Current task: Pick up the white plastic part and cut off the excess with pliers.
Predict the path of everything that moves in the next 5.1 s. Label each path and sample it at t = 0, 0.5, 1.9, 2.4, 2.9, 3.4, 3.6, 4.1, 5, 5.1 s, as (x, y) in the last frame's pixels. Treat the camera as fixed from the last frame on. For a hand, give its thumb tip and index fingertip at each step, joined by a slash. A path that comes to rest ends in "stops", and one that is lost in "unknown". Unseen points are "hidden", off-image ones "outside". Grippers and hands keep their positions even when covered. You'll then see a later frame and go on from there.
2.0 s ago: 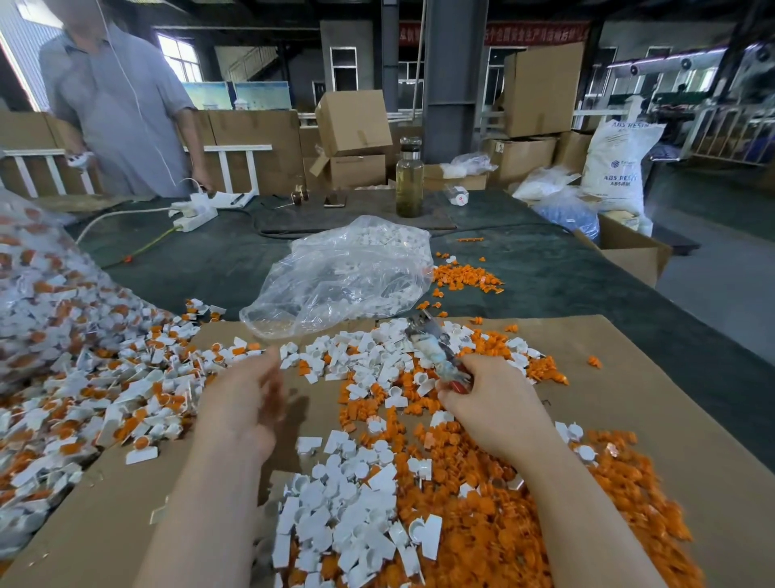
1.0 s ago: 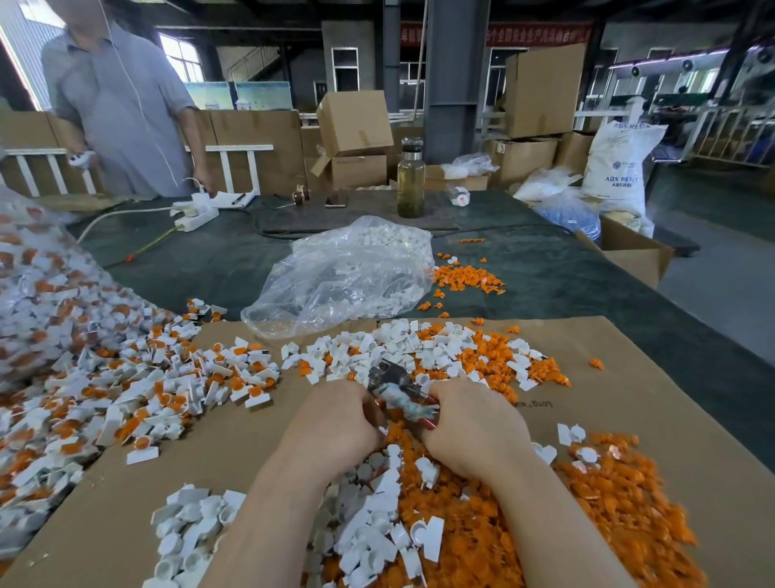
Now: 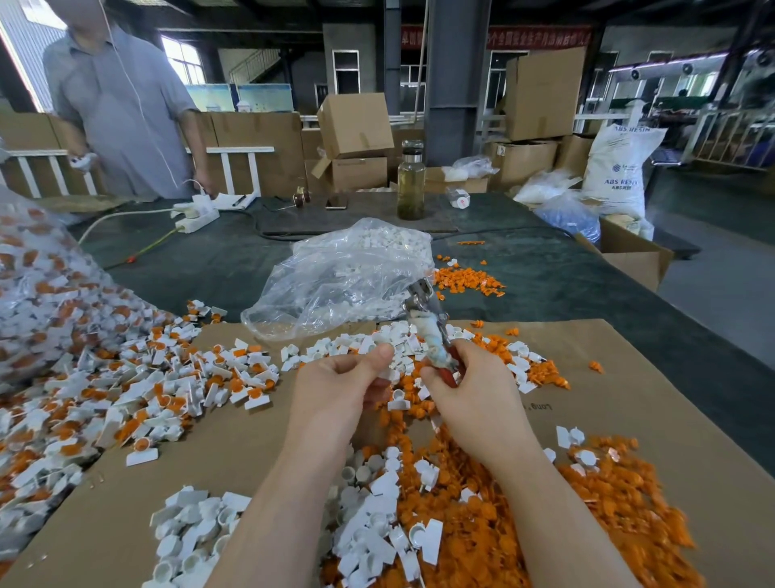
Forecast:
red-handled pliers wrapped in tape: (437, 342) (448, 333) (450, 331) (434, 337) (429, 368) (421, 374) (419, 375) (436, 363) (395, 414) (396, 413)
small white plastic part: hidden (387, 352) (413, 346) (397, 348) (372, 338) (367, 336) (365, 337) (240, 368) hidden hidden
left hand: (392, 338)/(390, 365) (403, 353)/(392, 346) (429, 347)/(420, 341) (407, 346)/(402, 348) (381, 340)/(378, 337) (374, 338)/(372, 338) (373, 342)/(371, 339) (237, 369)/(242, 366) (342, 396)/(351, 374) (347, 393)/(351, 386)
right hand: (422, 362)/(429, 365) (422, 348)/(431, 356) (424, 347)/(433, 341) (420, 366)/(420, 367) (417, 419)/(412, 401) (428, 424)/(408, 418) (431, 421)/(412, 420) (431, 388)/(441, 396) (395, 435)/(404, 425) (395, 435)/(403, 419)

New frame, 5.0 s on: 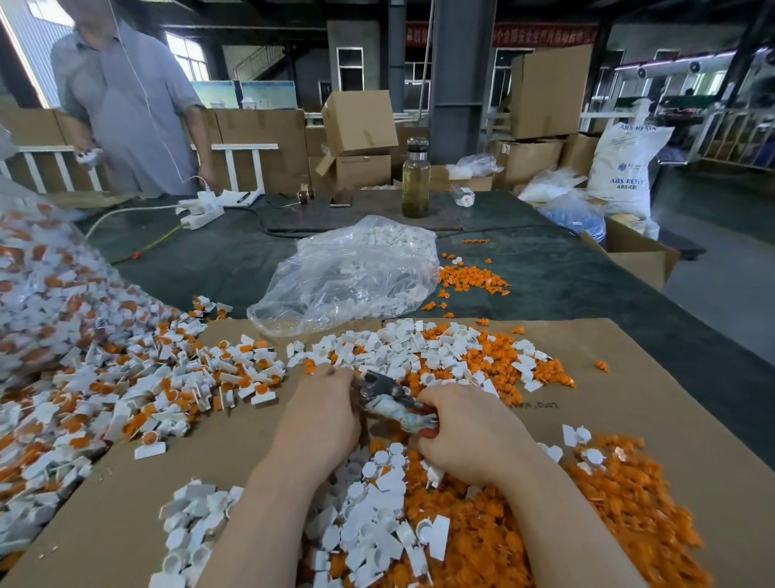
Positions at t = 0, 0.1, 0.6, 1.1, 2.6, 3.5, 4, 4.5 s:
red-handled pliers wrapped in tape: (402, 411) (403, 410) (417, 376) (429, 359) (459, 328) (462, 326) (468, 324) (459, 327)
small white plastic part: hidden hidden hidden hidden hidden (407, 342) (424, 336) (422, 339)
left hand: (349, 393)/(358, 371) (354, 389)/(358, 383) (363, 398)/(360, 393) (369, 399)/(371, 382) (399, 347)/(398, 348) (417, 343)/(408, 342) (433, 340)/(432, 336) (431, 338)/(431, 341)
right hand: (402, 431)/(410, 422) (402, 431)/(410, 416) (416, 400)/(429, 402) (422, 383)/(435, 390) (435, 350)/(441, 358) (430, 339)/(436, 341) (436, 334)/(444, 336) (431, 340)/(439, 341)

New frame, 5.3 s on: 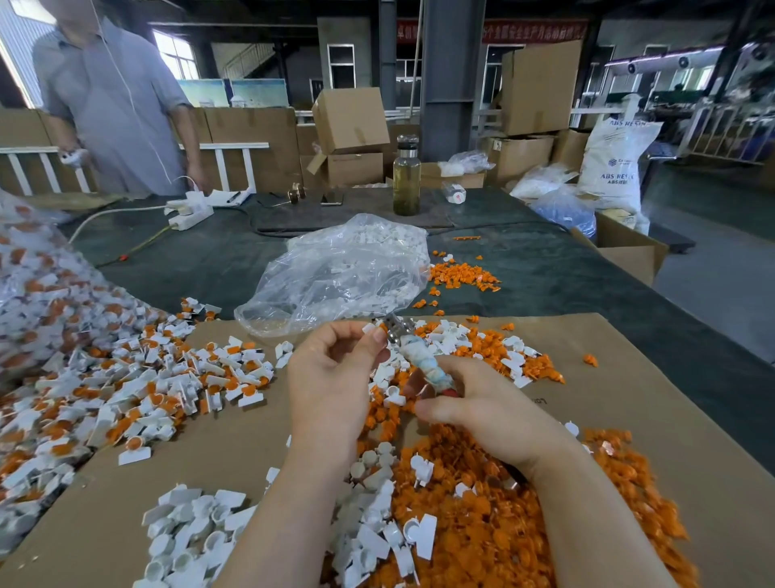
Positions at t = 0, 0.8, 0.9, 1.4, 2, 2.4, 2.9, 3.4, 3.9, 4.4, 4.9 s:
red-handled pliers wrapped in tape: (426, 361) (412, 365) (406, 365) (425, 370) (375, 417) (382, 405) (407, 360) (428, 334) (431, 329) (439, 326) (443, 325)
small white plastic part: hidden hidden hidden hidden hidden hidden hidden hidden (383, 347) (395, 340) (403, 340)
left hand: (376, 329)/(376, 329) (370, 331)/(372, 332) (360, 334)/(362, 334) (201, 388)/(214, 374) (320, 402)/(332, 391) (334, 429)/(342, 421) (358, 369)/(365, 363) (403, 364)/(397, 350) (393, 355)/(391, 348) (400, 346)/(396, 344) (412, 345)/(410, 338)
right hand: (411, 408)/(404, 395) (418, 403)/(402, 406) (403, 398)/(402, 398) (424, 394)/(436, 401) (388, 429)/(380, 403) (392, 423)/(402, 408) (406, 382)/(413, 383) (405, 357)/(420, 356) (405, 350)/(414, 334) (412, 344)/(422, 333) (413, 344)/(424, 332)

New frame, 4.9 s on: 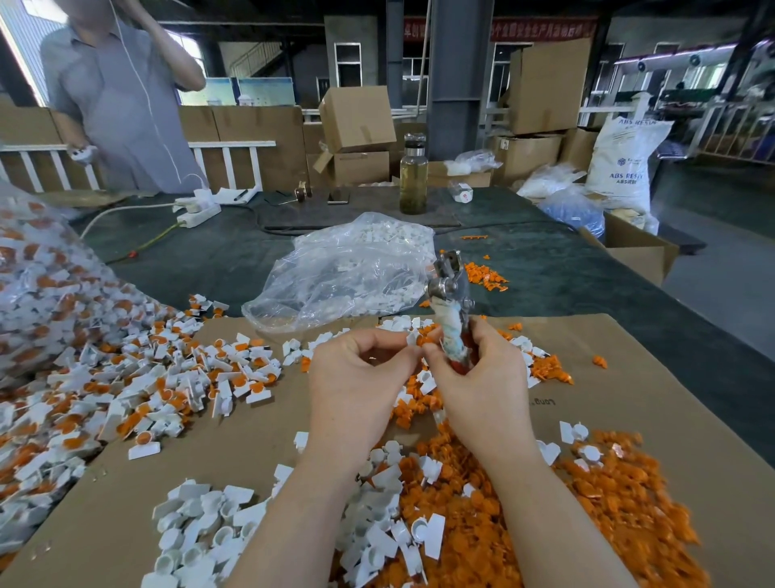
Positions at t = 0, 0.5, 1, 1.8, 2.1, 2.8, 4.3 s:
red-handled pliers wrapped in tape: (452, 325) (446, 326) (431, 331) (428, 362) (421, 364) (424, 360) (404, 352)
small white plastic part: (412, 339) (414, 344) (404, 342) (371, 326) (368, 325) (312, 340) hidden
left hand: (420, 344)/(419, 337) (420, 351)/(422, 343) (418, 339)/(412, 345) (379, 330)/(379, 328) (377, 331)/(377, 330) (315, 342)/(320, 340) (412, 343)/(387, 339)
right hand: (421, 343)/(432, 332) (420, 345)/(431, 337) (421, 363)/(420, 353) (417, 413)/(412, 393) (421, 411)/(402, 404) (426, 399)/(419, 391) (414, 377)/(416, 362)

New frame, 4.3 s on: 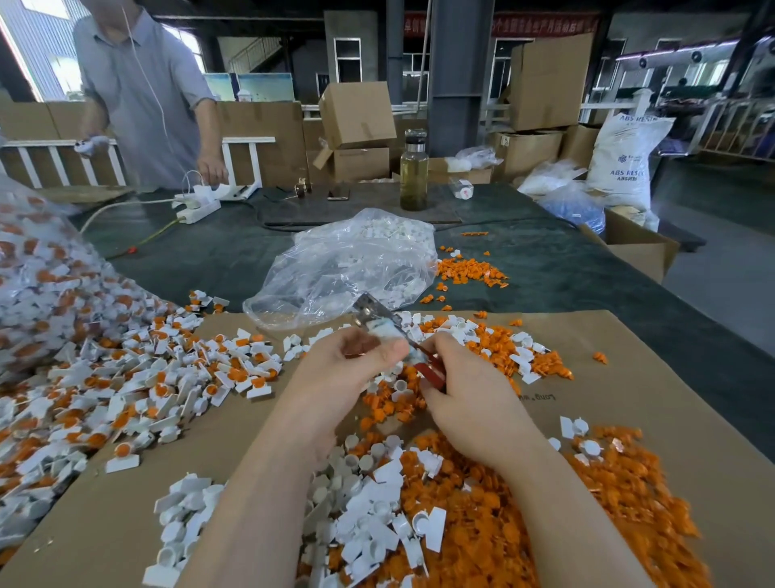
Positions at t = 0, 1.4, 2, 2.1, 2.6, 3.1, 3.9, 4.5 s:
red-handled pliers wrapped in tape: (406, 347) (403, 369) (424, 345) (427, 339) (438, 322) (439, 312) (444, 307) (434, 310)
small white plastic part: hidden hidden (389, 391) (389, 383) (386, 359) (383, 333) (409, 332) (413, 334)
left hand: (414, 338)/(388, 334) (403, 411)/(383, 394) (393, 391)/(386, 386) (391, 384)/(389, 375) (413, 365)/(399, 351) (387, 334)/(389, 336) (413, 334)/(412, 328) (415, 336)/(419, 331)
right hand: (415, 372)/(417, 356) (405, 389)/(421, 386) (410, 371)/(432, 380) (414, 367)/(430, 378) (421, 358)/(428, 351) (417, 346)/(422, 345) (422, 331)/(432, 329) (419, 337)/(425, 338)

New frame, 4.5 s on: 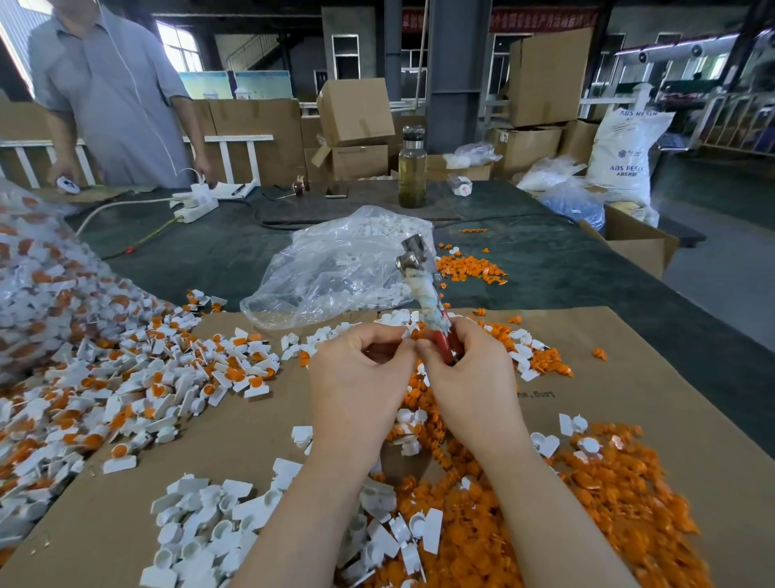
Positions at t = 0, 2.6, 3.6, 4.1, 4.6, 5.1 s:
red-handled pliers wrapped in tape: (431, 308) (436, 357) (421, 377) (441, 329) (441, 318) (439, 307)
left hand: (412, 334)/(416, 329) (213, 372)/(243, 370) (387, 437)/(383, 413) (391, 374)/(393, 358) (404, 370)/(408, 354) (405, 346)/(387, 345)
right hand: (416, 335)/(422, 336) (439, 381)/(453, 392) (440, 391)/(448, 385) (434, 360)/(440, 363) (423, 354)/(428, 349) (416, 346)/(423, 321)

